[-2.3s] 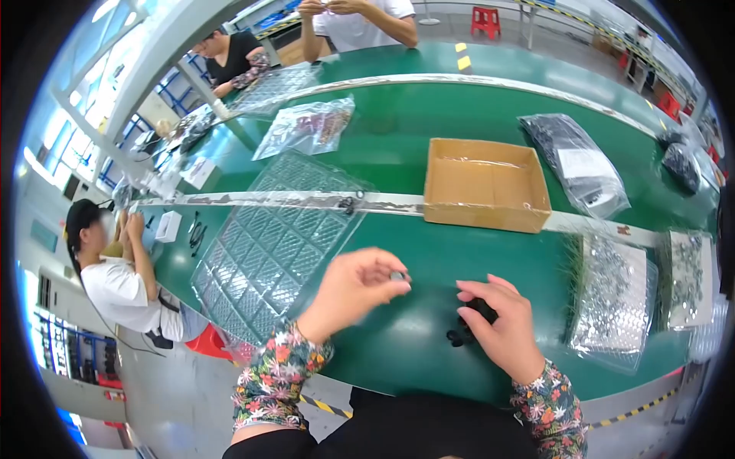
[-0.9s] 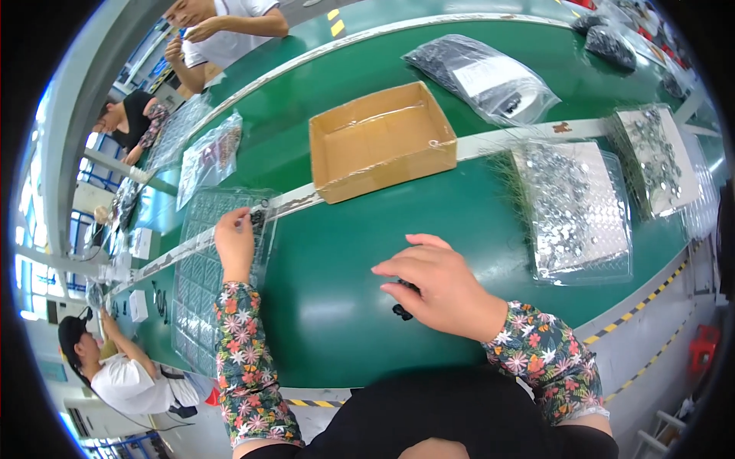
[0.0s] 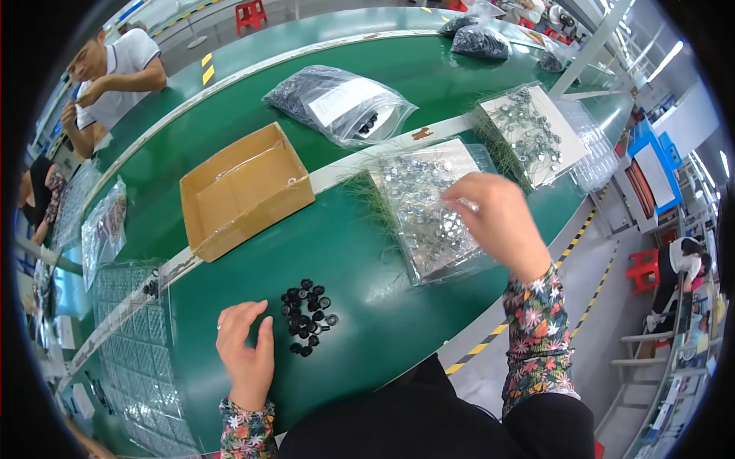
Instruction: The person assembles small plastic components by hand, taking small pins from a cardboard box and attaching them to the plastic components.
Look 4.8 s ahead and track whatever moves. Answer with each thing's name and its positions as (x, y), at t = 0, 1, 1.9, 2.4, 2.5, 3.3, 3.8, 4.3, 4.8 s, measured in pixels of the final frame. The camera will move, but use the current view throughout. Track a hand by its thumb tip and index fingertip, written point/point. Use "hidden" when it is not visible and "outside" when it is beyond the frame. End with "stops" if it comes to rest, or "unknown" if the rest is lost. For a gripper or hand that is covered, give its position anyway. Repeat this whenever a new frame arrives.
small silver disc with thin wires: hidden (475, 190) (294, 319) (295, 323) (294, 323) (284, 327) (271, 327) (281, 332) (289, 332)
left hand: (270, 322)/(269, 308) (280, 327)/(277, 311) (298, 326)/(297, 305) (306, 333)/(296, 309) (305, 331)/(296, 308) (290, 324)/(287, 312) (276, 326)/(271, 312) (294, 335)/(271, 309) (300, 336)/(276, 318)
right hand: (463, 208)/(458, 202) (493, 204)/(492, 201) (323, 308)/(313, 305) (312, 319)/(308, 315) (313, 320)/(306, 317) (314, 327)/(302, 318) (335, 319)/(324, 311) (320, 314)/(305, 305) (302, 327)/(299, 324)

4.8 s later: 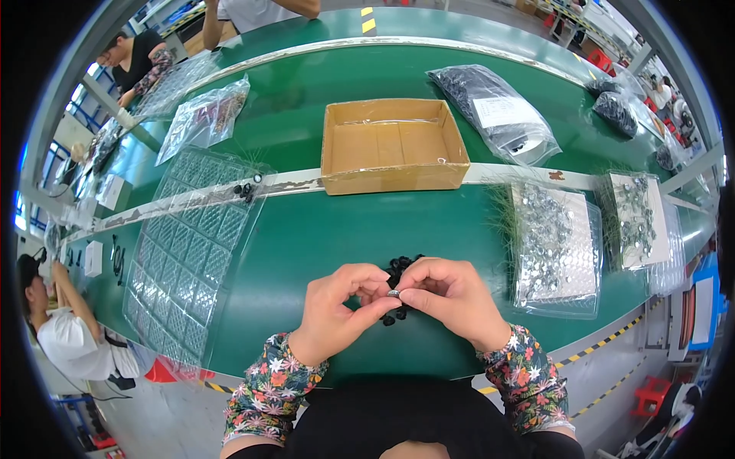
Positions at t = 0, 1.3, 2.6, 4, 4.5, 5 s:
small silver disc with thin wires: (393, 294) (391, 289) (391, 290) (361, 261) (355, 260) (365, 267)
left hand: (400, 302)/(389, 276) (387, 293)/(393, 285) (391, 297)/(394, 287) (358, 262)/(369, 261) (350, 259)/(362, 259) (358, 263)/(374, 264)
right hand: (410, 294)/(406, 291) (408, 296)/(409, 288) (411, 297)/(414, 296) (437, 162)/(436, 163) (414, 204)/(419, 197) (385, 283)/(382, 267)

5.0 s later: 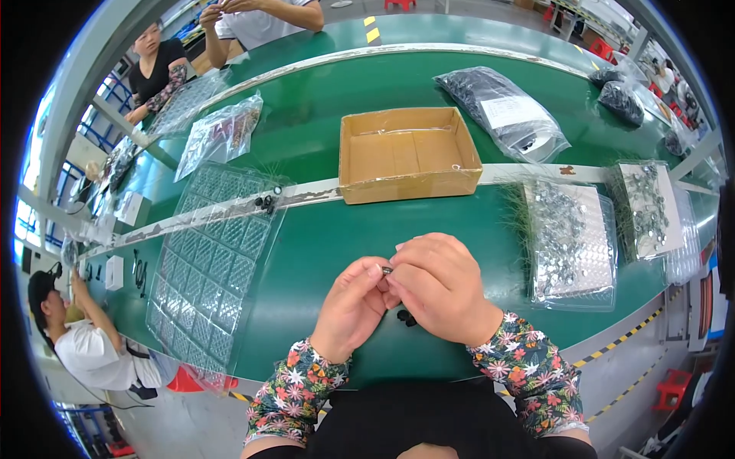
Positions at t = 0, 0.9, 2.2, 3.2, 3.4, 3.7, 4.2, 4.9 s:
small silver disc with thin wires: (386, 270) (392, 273) (439, 271) (421, 286) (420, 284) (421, 285) (418, 286) (426, 283)
left hand: (379, 266)/(394, 267) (386, 273)/(399, 275) (405, 282)/(414, 272) (399, 280)/(413, 263) (401, 284)/(414, 268) (405, 289)/(413, 272) (406, 291)/(412, 274) (398, 286)/(410, 273)
right hand: (405, 284)/(402, 269) (408, 276)/(410, 265) (443, 278)/(445, 266) (430, 293)/(436, 279) (433, 293)/(436, 279) (434, 293)/(439, 280) (432, 293)/(439, 283) (439, 291)/(445, 281)

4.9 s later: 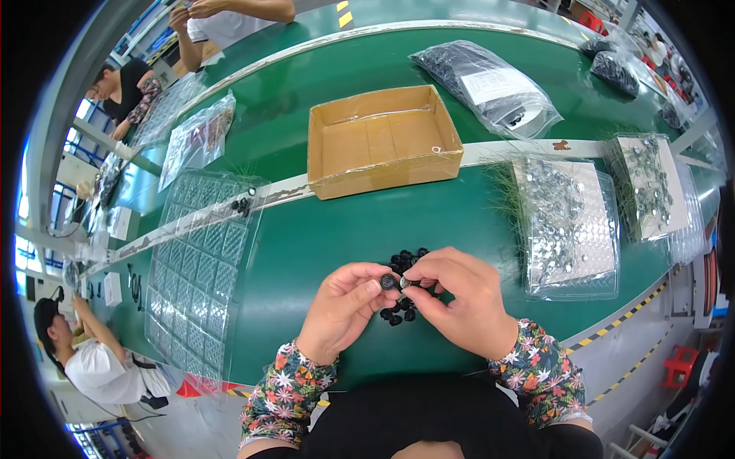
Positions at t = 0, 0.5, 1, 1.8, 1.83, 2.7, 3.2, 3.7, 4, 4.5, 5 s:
small silver disc with thin wires: (404, 282) (401, 286) (397, 289) (397, 291) (397, 292) (392, 295) (392, 305) (389, 316) (386, 302) (379, 285) (378, 284)
black round plastic cap: (388, 281) (393, 285) (393, 288) (395, 291) (395, 290) (391, 294) (390, 305) (388, 315) (386, 302) (377, 285) (378, 284)
left hand: (376, 285)/(389, 271) (382, 288)/(394, 273) (386, 291)/(395, 275) (392, 298)/(400, 282) (393, 299)/(400, 282) (390, 302)/(399, 283) (392, 314)/(395, 295) (385, 327)/(391, 307) (380, 314)/(387, 294) (371, 286)/(378, 274) (375, 286)/(378, 273)

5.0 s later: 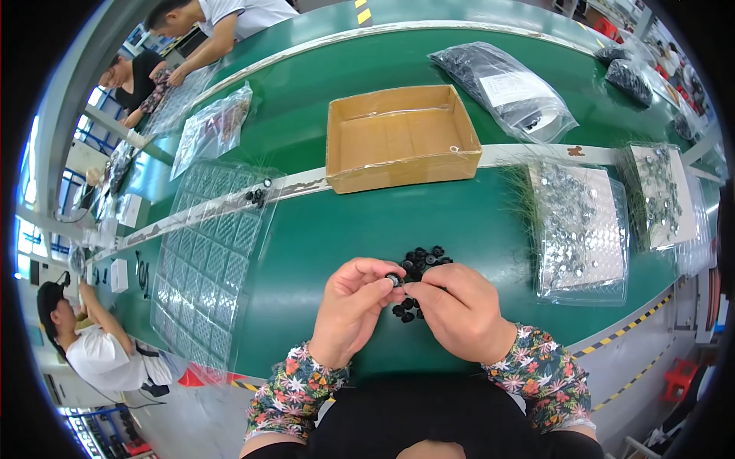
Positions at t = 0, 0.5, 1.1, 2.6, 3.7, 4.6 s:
small silver disc with thin wires: (393, 280) (409, 281) (416, 276) hidden (411, 281) hidden
black round plastic cap: (393, 280) (409, 281) (417, 276) (417, 315) (411, 281) (407, 282)
left hand: (390, 281)/(393, 268) (406, 289)/(411, 273) (414, 282)/(420, 267) (416, 321)/(430, 301) (409, 291)/(421, 266) (403, 288)/(413, 273)
right hand: (426, 300)/(422, 287) (421, 289)/(431, 280) (427, 281)/(437, 278) (430, 311)/(424, 311) (421, 287)/(416, 284) (417, 286)/(424, 288)

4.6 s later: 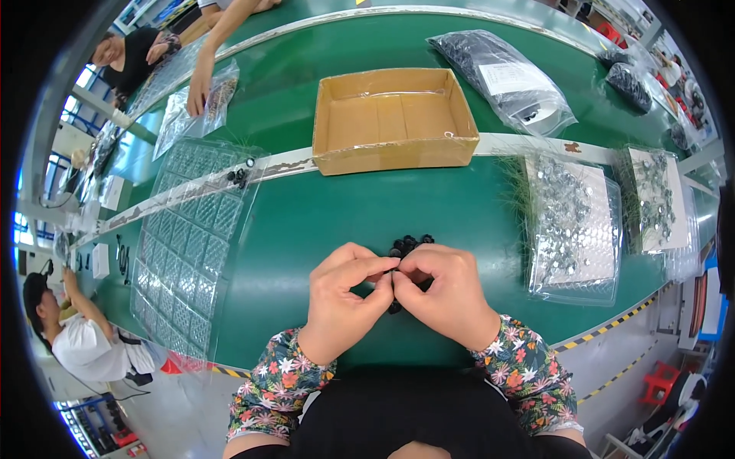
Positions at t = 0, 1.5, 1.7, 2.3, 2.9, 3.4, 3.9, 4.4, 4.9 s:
small silver disc with thin wires: hidden (391, 273) (391, 276) (388, 285) (381, 277) (378, 275) (380, 266) (372, 267) (360, 271)
black round plastic cap: (394, 270) (390, 273) (390, 276) (387, 285) (381, 277) (378, 275) (380, 266) (371, 267) (359, 271)
left hand: (389, 275)/(400, 260) (389, 283)/(401, 259) (389, 287)/(400, 263) (390, 296)/(397, 274) (383, 290)/(389, 263) (375, 282)/(385, 266) (379, 276)/(391, 253) (376, 274)/(377, 254) (375, 280)/(380, 264)
right hand: (403, 274)/(411, 276) (398, 272)/(404, 280) (398, 275)/(402, 282) (397, 284)/(403, 290) (396, 280)/(398, 284) (394, 282)/(403, 280) (397, 271)/(401, 270) (399, 277)/(400, 271) (402, 283)/(405, 277)

